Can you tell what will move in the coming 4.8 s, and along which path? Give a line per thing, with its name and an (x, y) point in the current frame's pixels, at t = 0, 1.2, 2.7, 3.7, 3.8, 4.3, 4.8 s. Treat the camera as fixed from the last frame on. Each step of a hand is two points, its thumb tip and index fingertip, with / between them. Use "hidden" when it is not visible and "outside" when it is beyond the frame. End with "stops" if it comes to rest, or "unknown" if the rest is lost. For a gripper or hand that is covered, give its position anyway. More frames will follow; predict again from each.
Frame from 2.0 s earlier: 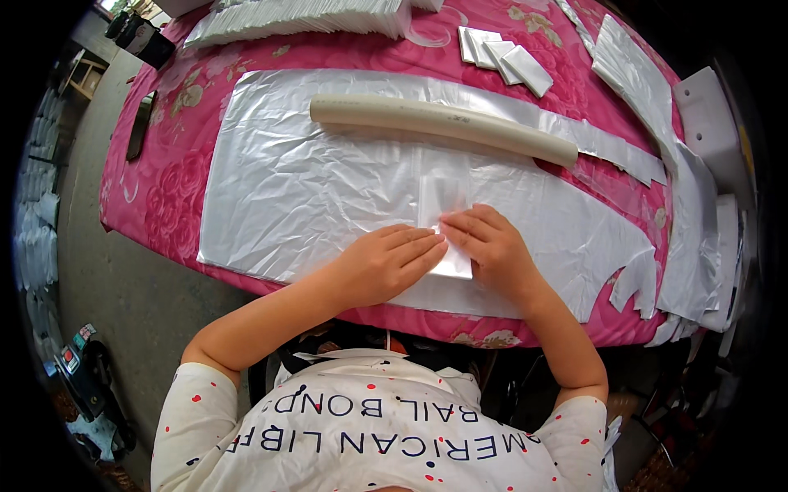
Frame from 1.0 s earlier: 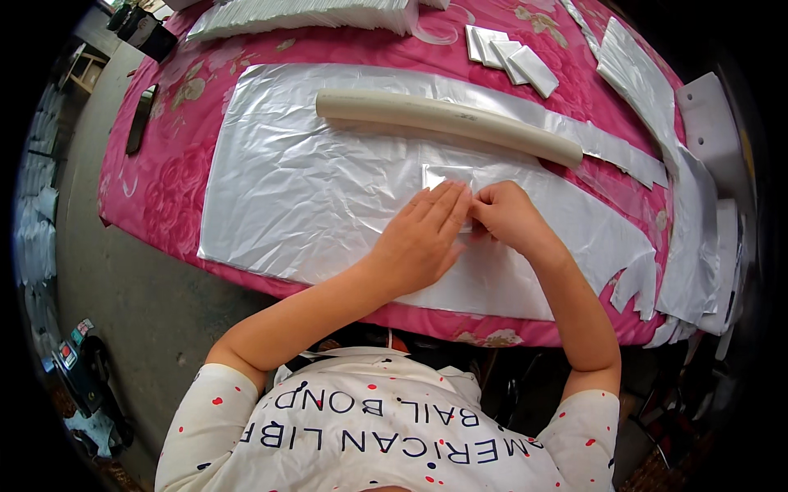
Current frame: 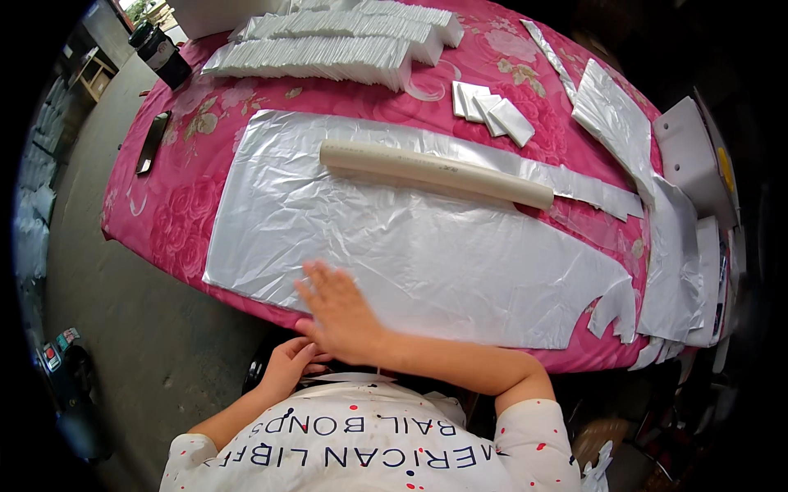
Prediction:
cream plastic pipe: (440, 171) (431, 176) (491, 270) stops
thin white plastic apron: (388, 234) (388, 234) (420, 225) stops
left hand: (313, 346)/(324, 344) (374, 321)/(389, 288) (483, 356)/(501, 312) (475, 303)/(473, 287) (476, 307)/(476, 288) (462, 293)/(461, 279) (458, 288)/(455, 282)
right hand: (304, 322)/(302, 279) (501, 227)/(508, 196) (618, 297)/(626, 286) (479, 342)/(480, 317) (481, 342)/(482, 318) (557, 321)/(550, 305) (597, 335)/(603, 326)

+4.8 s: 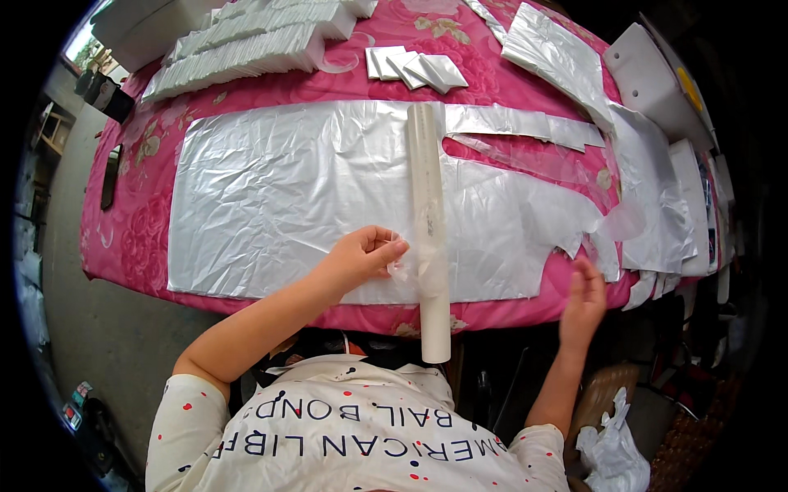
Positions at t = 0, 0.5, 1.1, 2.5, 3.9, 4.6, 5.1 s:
cream plastic pipe: (430, 225) (432, 227) (434, 229) (431, 231) (426, 225) (239, 222) (194, 220)
thin white plastic apron: (357, 197) (360, 205) (353, 183) (362, 193) (356, 209) (225, 213) (190, 209)
left hand: (400, 248)/(400, 243) (281, 231)/(287, 224) (367, 231)/(378, 194) (411, 246)/(413, 202) (367, 108)/(396, 121) (158, 297)/(180, 281) (217, 318)/(181, 289)
right hand: (572, 277)/(578, 266) (430, 334)/(443, 326) (424, 336)/(438, 328) (618, 123)/(614, 109) (430, 262)/(425, 218) (235, 252)/(220, 219) (174, 220)/(174, 174)

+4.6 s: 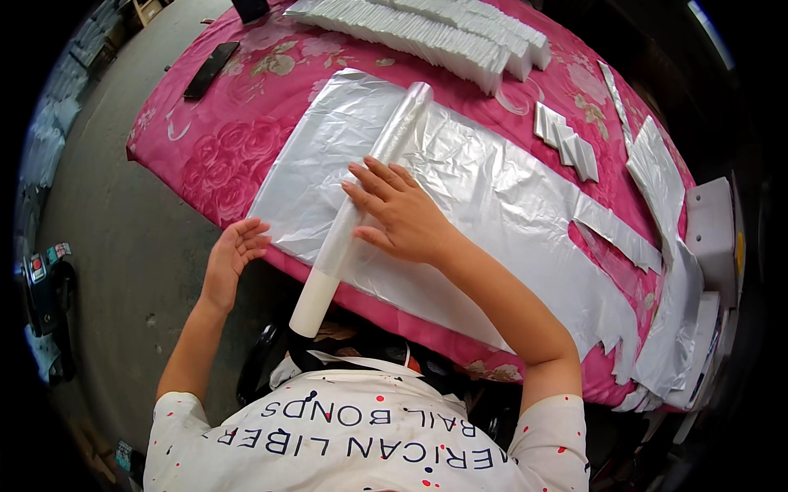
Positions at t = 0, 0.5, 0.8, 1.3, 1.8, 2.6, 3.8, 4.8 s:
cream plastic pipe: (361, 197) (304, 166) (351, 186) (436, 178) (439, 216) (389, 268) (447, 296) (469, 290)
thin white plastic apron: (363, 184) (309, 153) (361, 157) (456, 153) (459, 205) (417, 255) (493, 231) (488, 227)
left hand: (229, 228)/(258, 221) (286, 279)/(253, 229) (283, 302)/(360, 270) (413, 263)/(400, 236) (389, 299)/(387, 278) (332, 345)/(347, 327) (383, 283)/(411, 263) (426, 376)/(454, 324)
right hand: (355, 229)/(351, 186) (287, 156)/(315, 110) (344, 138)/(349, 120) (409, 176)/(427, 164) (450, 175)/(459, 172) (497, 185)/(489, 190) (559, 188)/(555, 195) (471, 313)/(477, 275)

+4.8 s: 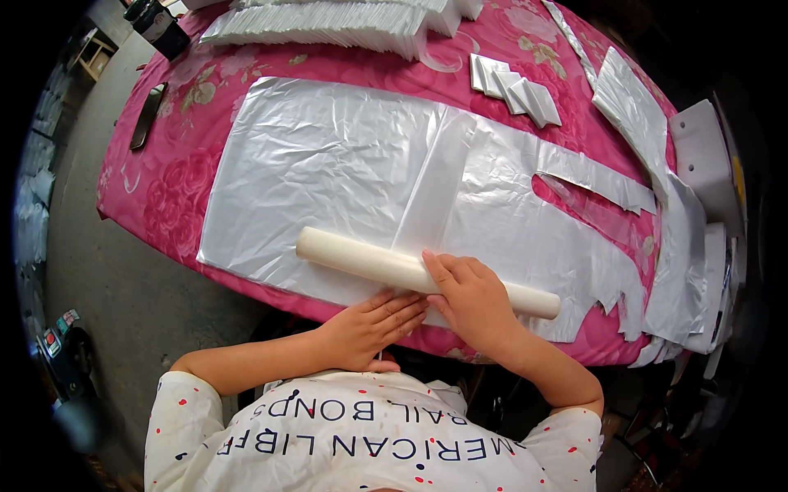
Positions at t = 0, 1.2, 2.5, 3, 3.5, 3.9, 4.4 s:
cream plastic pipe: (427, 274) (468, 135) (462, 147) stops
thin white plastic apron: (430, 203) (425, 230) (439, 199) (439, 193) (439, 210) (422, 247) (417, 218)
left hand: (403, 371)/(422, 312) (392, 344)/(426, 321) (420, 276)/(429, 222) (419, 266)/(422, 216) (408, 250)/(422, 229) (393, 277)/(415, 261) (403, 230)/(374, 177)
right hand: (433, 299)/(429, 257) (472, 149)/(464, 118) (445, 229)/(449, 242) (440, 250)/(436, 214) (462, 233)/(441, 212) (444, 274)/(432, 261) (436, 218)/(445, 238)

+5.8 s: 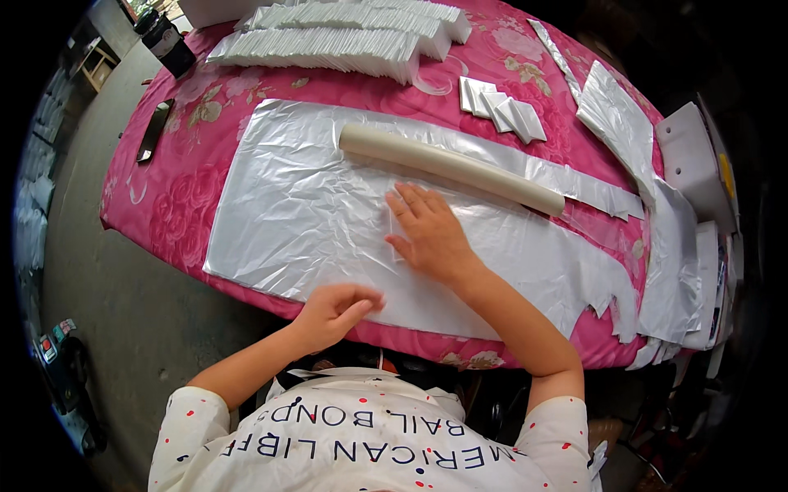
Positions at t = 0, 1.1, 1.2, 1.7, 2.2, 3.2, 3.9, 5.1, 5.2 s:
cream plastic pipe: (456, 166) (456, 166) (456, 166) (453, 181) (482, 262) (499, 275) (491, 272) (481, 274) (483, 274)
thin white plastic apron: (373, 221) (373, 221) (373, 221) (373, 221) (373, 221) (426, 226) (432, 228) (422, 233) (435, 229)
left hand: (366, 305)/(376, 297) (333, 326)/(338, 304) (333, 327)/(336, 306) (364, 317)/(371, 301) (469, 336)/(486, 275) (486, 347)/(507, 292) (486, 304)/(488, 298) (233, 199)/(238, 181) (246, 193)/(263, 169)
right hand: (389, 239)/(396, 196) (544, 113)/(546, 116) (537, 120)/(544, 122) (513, 239)/(520, 212) (526, 294)/(544, 263) (617, 298)/(630, 285) (512, 310)/(541, 284) (455, 366)/(461, 369) (455, 364)/(461, 368)

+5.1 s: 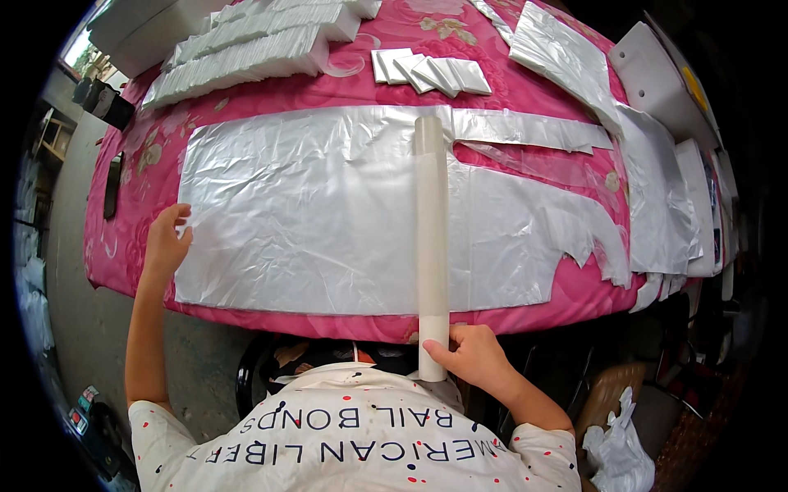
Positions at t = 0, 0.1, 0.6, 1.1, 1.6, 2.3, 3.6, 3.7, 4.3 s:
cream plastic pipe: (432, 244) (435, 243) (443, 243) (442, 240) (442, 240) (442, 240) (266, 235) (258, 237) (198, 238)
thin white plastic apron: (363, 215) (365, 209) (365, 209) (366, 200) (366, 204) (364, 194) (258, 213) (247, 214) (193, 220)
left hand: (188, 227)/(190, 208) (193, 218)/(202, 192) (417, 255)/(424, 212) (421, 254)/(421, 211) (421, 259)/(424, 213) (431, 254)/(427, 211) (161, 243)/(188, 231) (160, 261)/(184, 248) (230, 334)/(215, 315)
right hand: (426, 345)/(439, 347) (426, 343)/(439, 346) (438, 341)/(452, 345) (436, 146)/(425, 167) (611, 128)/(604, 112) (232, 223)/(229, 192) (264, 288)/(246, 252) (267, 276)/(250, 241) (189, 242)/(176, 202)

